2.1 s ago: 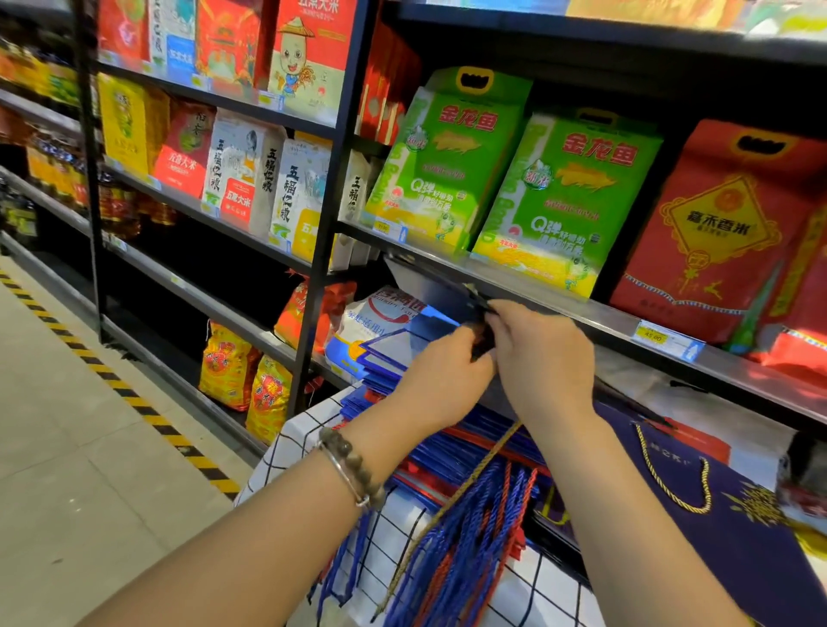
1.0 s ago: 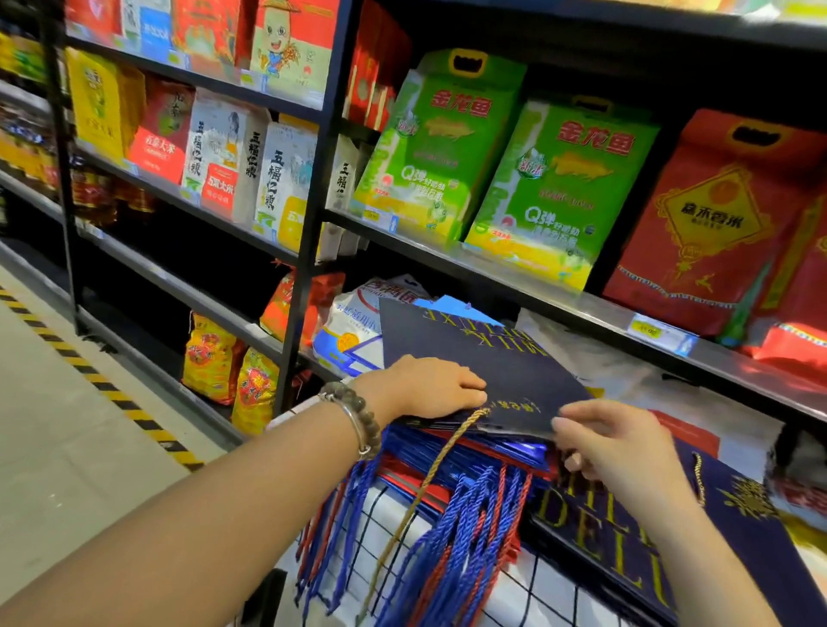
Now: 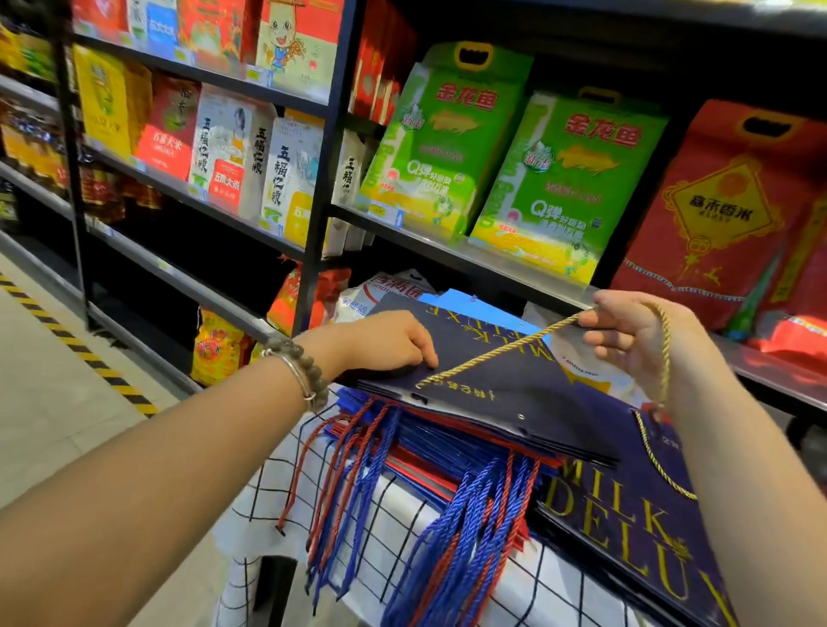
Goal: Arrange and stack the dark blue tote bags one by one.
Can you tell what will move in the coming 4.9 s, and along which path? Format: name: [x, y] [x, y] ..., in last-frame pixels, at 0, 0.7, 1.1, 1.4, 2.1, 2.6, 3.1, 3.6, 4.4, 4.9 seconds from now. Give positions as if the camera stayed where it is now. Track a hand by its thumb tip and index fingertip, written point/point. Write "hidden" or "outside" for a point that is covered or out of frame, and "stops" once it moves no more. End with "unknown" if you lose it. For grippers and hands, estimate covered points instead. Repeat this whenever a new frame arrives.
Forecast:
dark blue tote bag with gold handles: [478, 366] [434, 333] [437, 340] [436, 335] [436, 332] [448, 340] [462, 344] [459, 342] [470, 340] [468, 302]
left hand: [418, 352]/[437, 363] [518, 384]/[517, 388] [538, 393]/[508, 406] [538, 394]/[515, 404] [515, 415]/[502, 405] [537, 372]/[511, 386] [528, 399]/[506, 425] [538, 417]/[501, 419] [505, 370]/[499, 389] [362, 298]/[387, 249]
right hand: [596, 294]/[596, 300] [551, 364]/[553, 349] [530, 384]/[522, 360] [530, 382]/[527, 392] [522, 396]/[526, 409] [537, 394]/[516, 393] [547, 405]/[533, 410] [525, 443]/[519, 443] [525, 457]/[515, 435] [620, 358]/[603, 347]

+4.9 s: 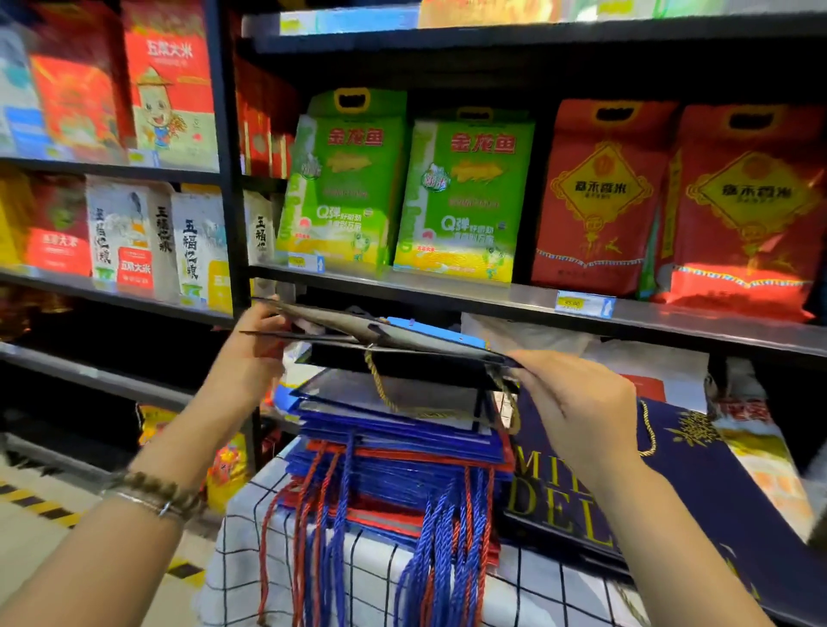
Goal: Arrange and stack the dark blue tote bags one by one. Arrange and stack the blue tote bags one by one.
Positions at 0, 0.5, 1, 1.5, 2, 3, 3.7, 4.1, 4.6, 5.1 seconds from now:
dark blue tote bag with gold handles: [381, 336] [408, 211] [417, 265] [660, 429] [673, 467] [639, 469] stops
left hand: [282, 358]/[294, 304] [279, 202]/[282, 197] [328, 256]/[303, 214] [547, 382]/[523, 327] [571, 428]/[550, 402] [630, 485]/[587, 442] [625, 487]/[585, 447] [615, 478]/[588, 446] [550, 373]/[549, 366] [453, 403]/[431, 388]
right hand: [517, 356]/[508, 347] [590, 182]/[665, 130] [520, 293]/[536, 279] [695, 438]/[731, 435] [701, 483]/[739, 493] [641, 465]/[663, 432] [620, 476]/[650, 455] [635, 471]/[656, 453] [665, 478]/[664, 489] [601, 446]/[599, 451]

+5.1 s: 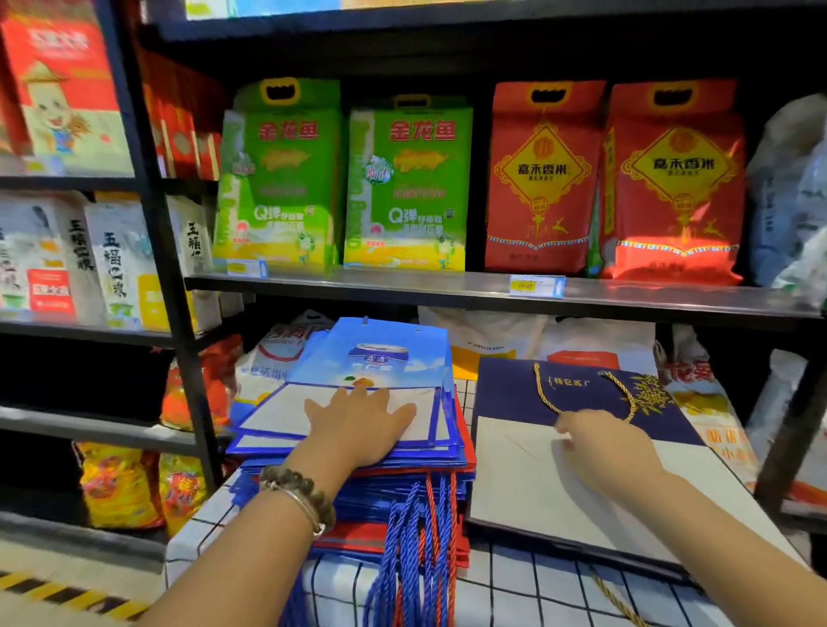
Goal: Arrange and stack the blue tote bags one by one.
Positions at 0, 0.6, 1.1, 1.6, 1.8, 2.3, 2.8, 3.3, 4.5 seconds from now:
blue tote bag with blue handles: [362, 385] [359, 372] [378, 331] [382, 350] [378, 368] [378, 381] [382, 393] [355, 385] [361, 397]
left hand: [410, 403]/[387, 390] [406, 384]/[405, 378] [314, 325]/[339, 299] [334, 367]/[342, 303] [376, 407]/[393, 402] [286, 395]/[333, 377] [356, 373]/[376, 373] [440, 420]/[445, 439] [347, 421]/[353, 427]
right hand: [561, 427]/[560, 432] [401, 408]/[391, 389] [480, 352]/[475, 322] [479, 367]/[462, 368] [395, 416]/[390, 410] [468, 450]/[458, 399] [491, 387]/[529, 404] [407, 320]/[392, 310] [377, 412]/[379, 420]

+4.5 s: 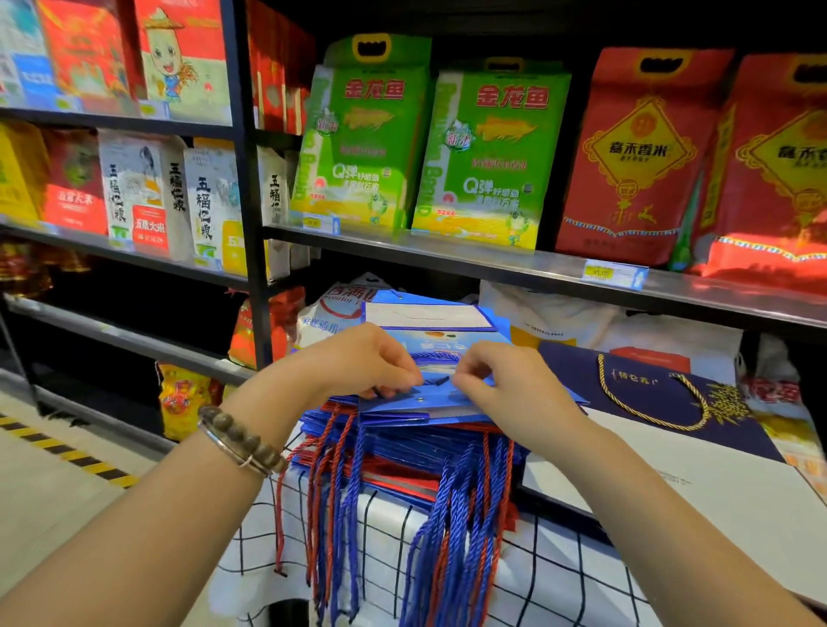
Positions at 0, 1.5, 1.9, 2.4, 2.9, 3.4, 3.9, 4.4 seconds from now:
blue tote bag with blue handles: [433, 356] [428, 354] [438, 351] [448, 357] [452, 358] [428, 212] [476, 334] [459, 361]
left hand: [417, 376]/[421, 382] [408, 369]/[387, 397] [403, 380]/[402, 389] [414, 370]/[375, 403] [390, 334]/[359, 361] [506, 324]/[495, 245] [439, 356]/[459, 343] [464, 381]/[438, 383]
right hand: [447, 371]/[448, 379] [424, 391]/[423, 408] [420, 379]/[440, 405] [423, 401]/[424, 392] [426, 421]/[423, 370] [534, 207]/[514, 211] [511, 349]/[505, 346] [478, 499]/[493, 486]

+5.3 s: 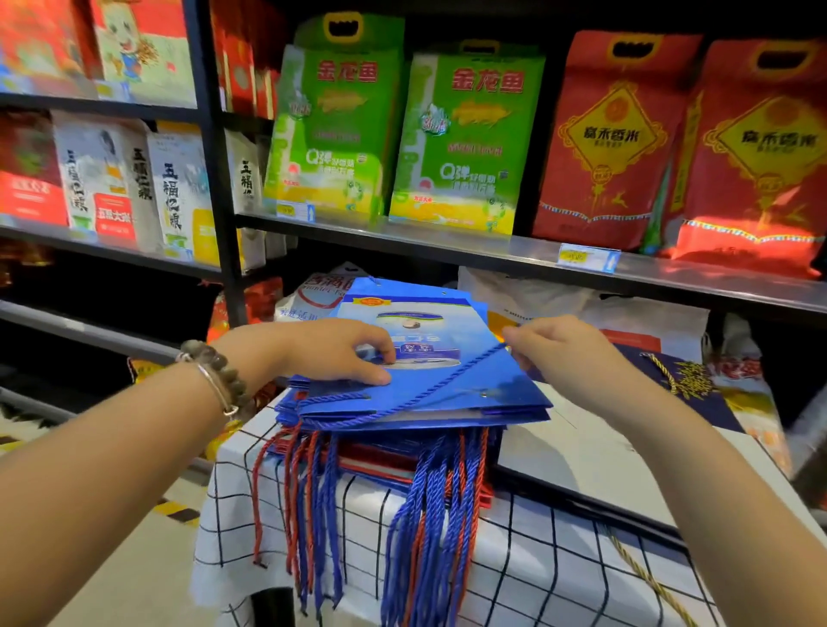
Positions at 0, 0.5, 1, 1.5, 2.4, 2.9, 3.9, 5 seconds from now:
blue tote bag with blue handles: [420, 356] [405, 345] [416, 354] [417, 349] [447, 347] [444, 353] [477, 334] [652, 411]
left hand: [390, 376]/[390, 367] [481, 389]/[466, 380] [476, 387]/[473, 376] [468, 410]/[438, 429] [460, 349]/[436, 375] [400, 327]/[412, 326] [390, 314]/[357, 326] [634, 436]/[595, 392]
right hand: [501, 329]/[530, 367] [483, 372]/[472, 357] [473, 390]/[456, 373] [485, 379]/[450, 345] [489, 412]/[488, 408] [491, 416]/[481, 411] [549, 341]/[556, 357] [707, 454]/[751, 461]

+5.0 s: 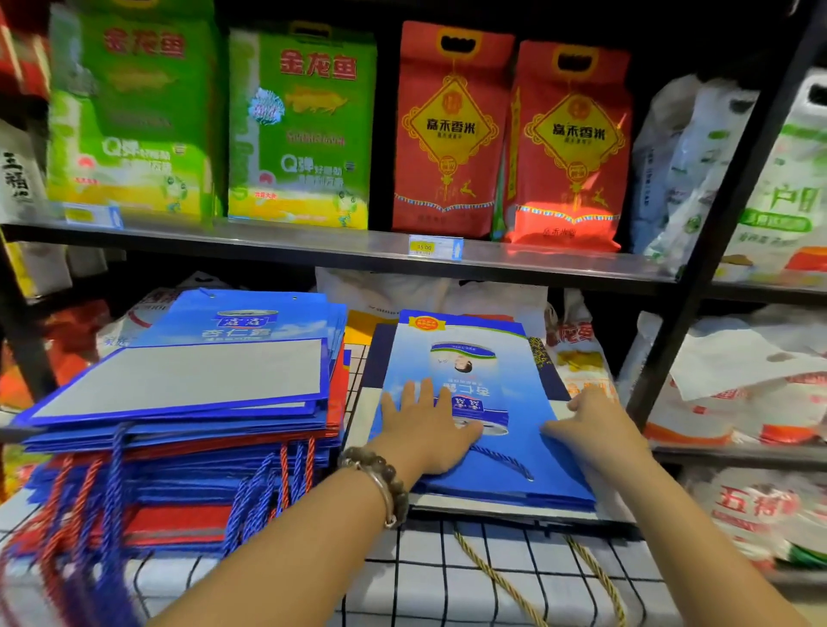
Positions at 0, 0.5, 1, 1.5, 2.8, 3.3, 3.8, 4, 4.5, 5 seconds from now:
blue tote bag with blue handles: [220, 356] [220, 356] [220, 356] [220, 356] [282, 316] [276, 317] [266, 332] [278, 333] [287, 358] [288, 360]
left hand: [477, 420]/[445, 382] [474, 423]/[443, 388] [473, 425]/[444, 395] [321, 356]/[305, 344] [210, 343]/[231, 333] [215, 337]/[236, 294] [134, 353]/[202, 324] [127, 350]/[193, 334] [91, 363]/[154, 324] [212, 375]/[244, 374]
right hand: [539, 423]/[570, 422] [475, 415]/[481, 386] [475, 413]/[480, 387] [397, 359]/[398, 335] [296, 307]/[303, 310] [388, 363]/[372, 351] [361, 380]/[356, 328] [394, 351]/[384, 319] [380, 407]/[371, 382] [416, 356]/[424, 360]

